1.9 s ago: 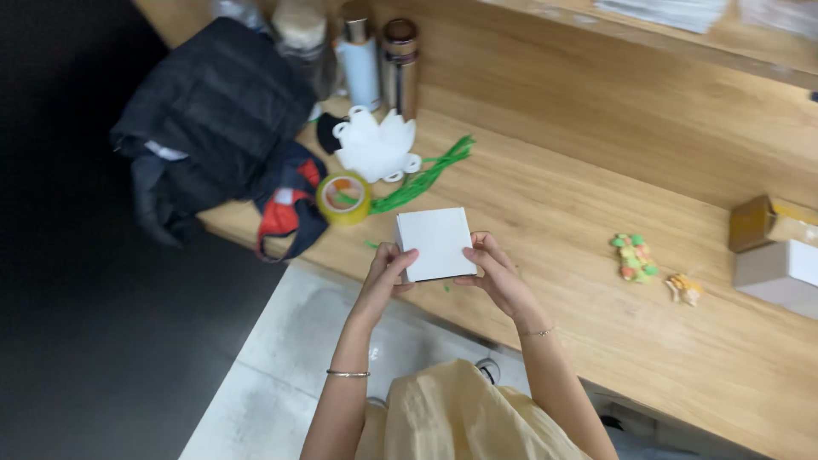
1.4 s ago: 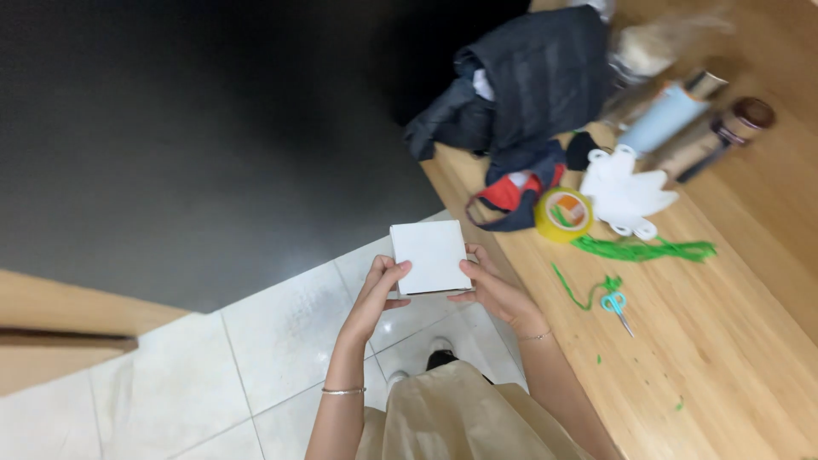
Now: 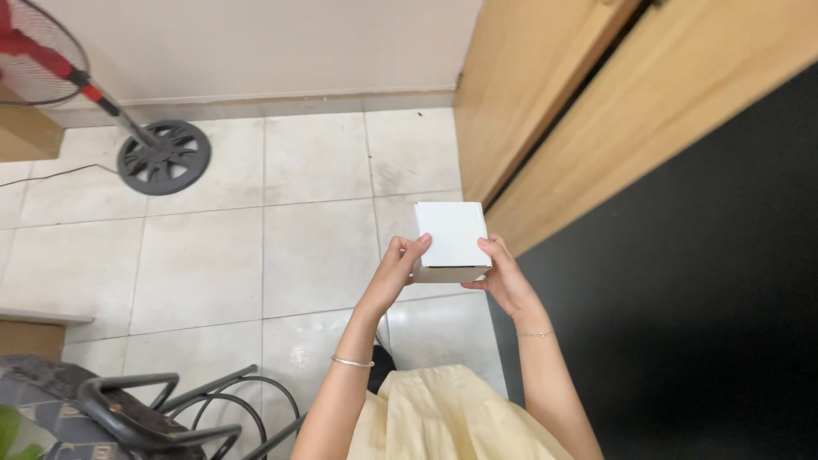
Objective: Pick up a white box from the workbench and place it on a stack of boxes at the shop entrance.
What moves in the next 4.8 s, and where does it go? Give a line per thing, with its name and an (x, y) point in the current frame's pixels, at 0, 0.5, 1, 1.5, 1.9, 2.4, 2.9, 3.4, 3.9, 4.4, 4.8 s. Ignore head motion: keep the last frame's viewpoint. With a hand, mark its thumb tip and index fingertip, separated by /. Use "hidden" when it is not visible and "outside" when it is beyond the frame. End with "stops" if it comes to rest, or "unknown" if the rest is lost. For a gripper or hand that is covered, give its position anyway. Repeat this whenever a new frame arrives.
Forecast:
white cardboard box: (451, 240) (312, 138) (218, 80) (100, 104) outside outside outside outside outside outside outside
left hand: (424, 237)/(414, 254) (282, 140)/(286, 163) (192, 88)/(213, 115) (72, 118)/(109, 140) outside outside outside outside outside outside outside
right hand: (484, 240)/(474, 238) (341, 125)/(341, 134) (227, 49)/(234, 70) (96, 71)/(114, 92) outside outside outside outside outside outside outside

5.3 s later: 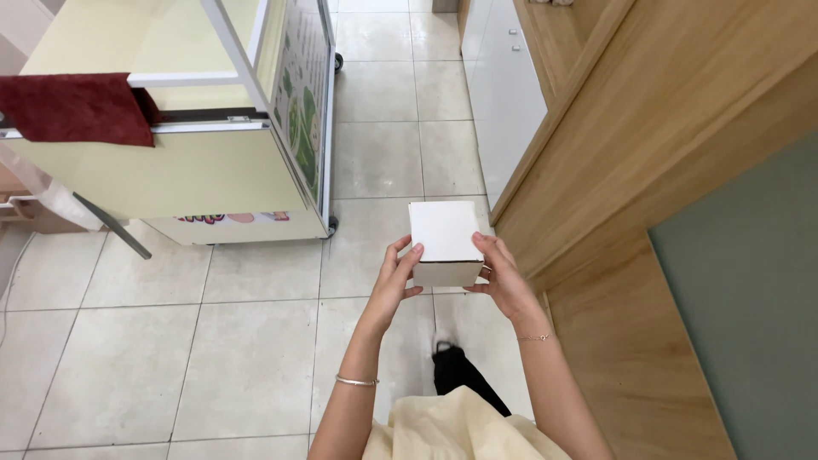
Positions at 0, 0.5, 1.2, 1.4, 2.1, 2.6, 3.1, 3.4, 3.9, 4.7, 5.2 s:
white cardboard box: (446, 241) (462, 92) outside outside outside outside outside outside outside outside outside
left hand: (417, 246)/(410, 237) (442, 88)/(431, 99) outside outside outside outside outside outside outside outside outside
right hand: (479, 235)/(473, 239) (489, 82)/(481, 101) outside outside outside outside outside outside outside outside outside

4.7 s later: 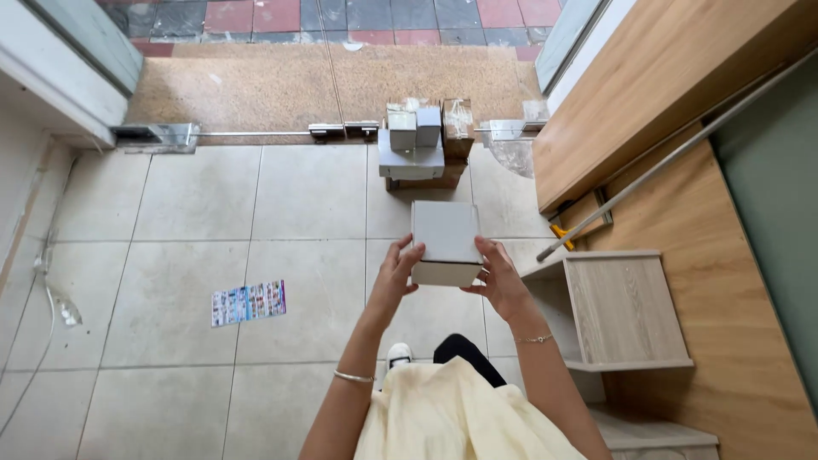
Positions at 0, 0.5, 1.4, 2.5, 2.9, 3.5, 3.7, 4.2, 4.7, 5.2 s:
white cardboard box: (446, 241) (433, 142) (410, 129) (410, 135) (410, 135) (410, 135) (410, 135) (410, 135) hidden hidden
left hand: (417, 247)/(412, 236) (414, 143)/(407, 148) (398, 138)/(393, 141) (399, 160)/(387, 162) (390, 160)/(391, 163) (336, 153)/(338, 153) (326, 206)/(326, 206) (396, 430)/(388, 424) outside outside
right hand: (483, 239)/(474, 243) (462, 137)/(458, 151) (414, 144)/(424, 120) (423, 171)/(434, 161) (440, 158)/(439, 158) (406, 123)/(401, 125) (377, 143)/(371, 145) (360, 287)/(355, 293) outside outside

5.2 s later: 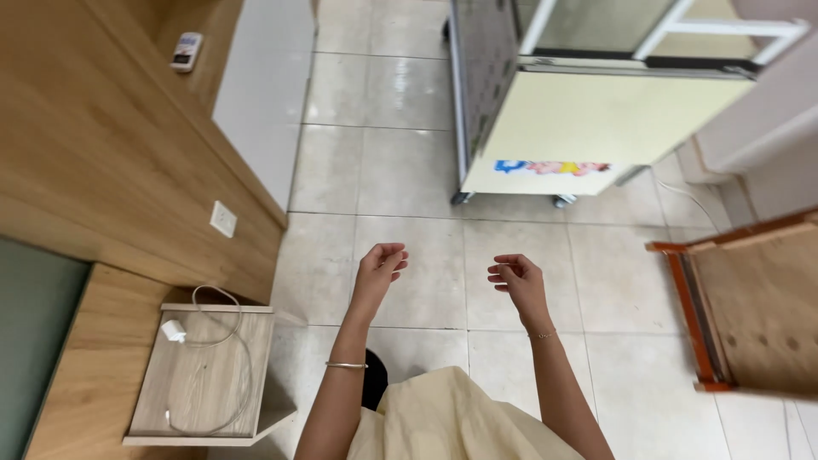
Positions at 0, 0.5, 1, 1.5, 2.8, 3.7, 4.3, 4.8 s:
left hand: (397, 254)/(402, 251) (352, 150)/(357, 149) (319, 56)/(326, 58) outside outside outside outside outside
right hand: (502, 268)/(495, 263) (428, 149)/(423, 149) (383, 58)/(380, 59) outside outside outside outside outside

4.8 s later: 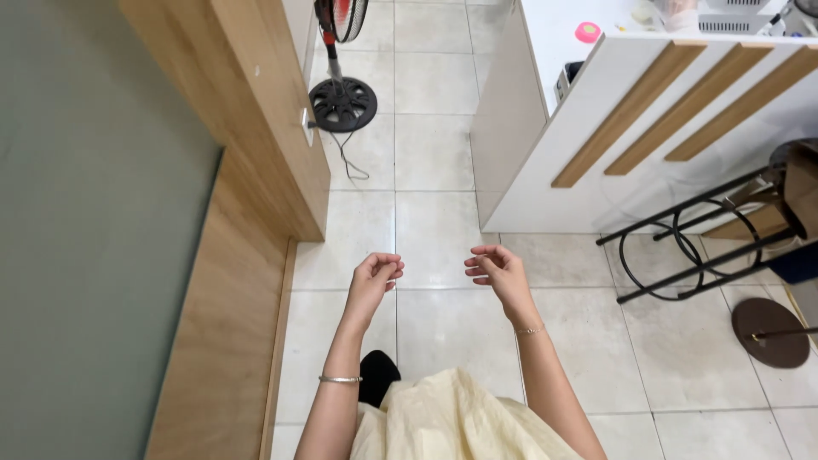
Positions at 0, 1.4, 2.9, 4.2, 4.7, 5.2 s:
left hand: (391, 263)/(399, 260) outside outside outside outside outside
right hand: (481, 256)/(474, 253) outside outside outside outside outside

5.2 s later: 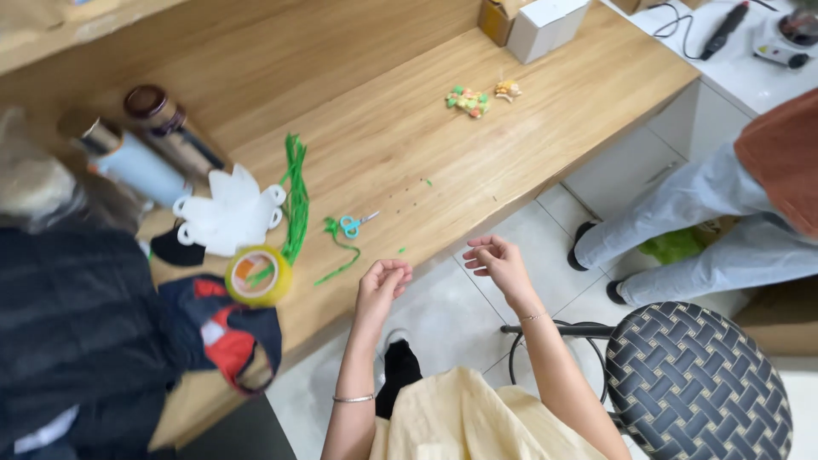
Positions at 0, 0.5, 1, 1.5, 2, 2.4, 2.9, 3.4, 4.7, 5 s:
small white cardboard box: (537, 31) (537, 31) (537, 31) (537, 31) (535, 26) (535, 28) (552, 4) (432, 139) outside outside
left hand: (399, 271)/(404, 267) (421, 187)/(428, 187) (461, 127)/(466, 128) (530, 61)/(512, 44) (541, 49)/(517, 9) (540, 46)/(515, 10) (558, 29)/outside (462, 156)/(400, 125) outside outside
right hand: (479, 250)/(471, 246) (507, 199)/(502, 196) (548, 142)/(544, 142) (573, 54)/(570, 50) (554, 36)/outside (558, 42)/(541, 5) outside (446, 112)/(424, 134) outside outside

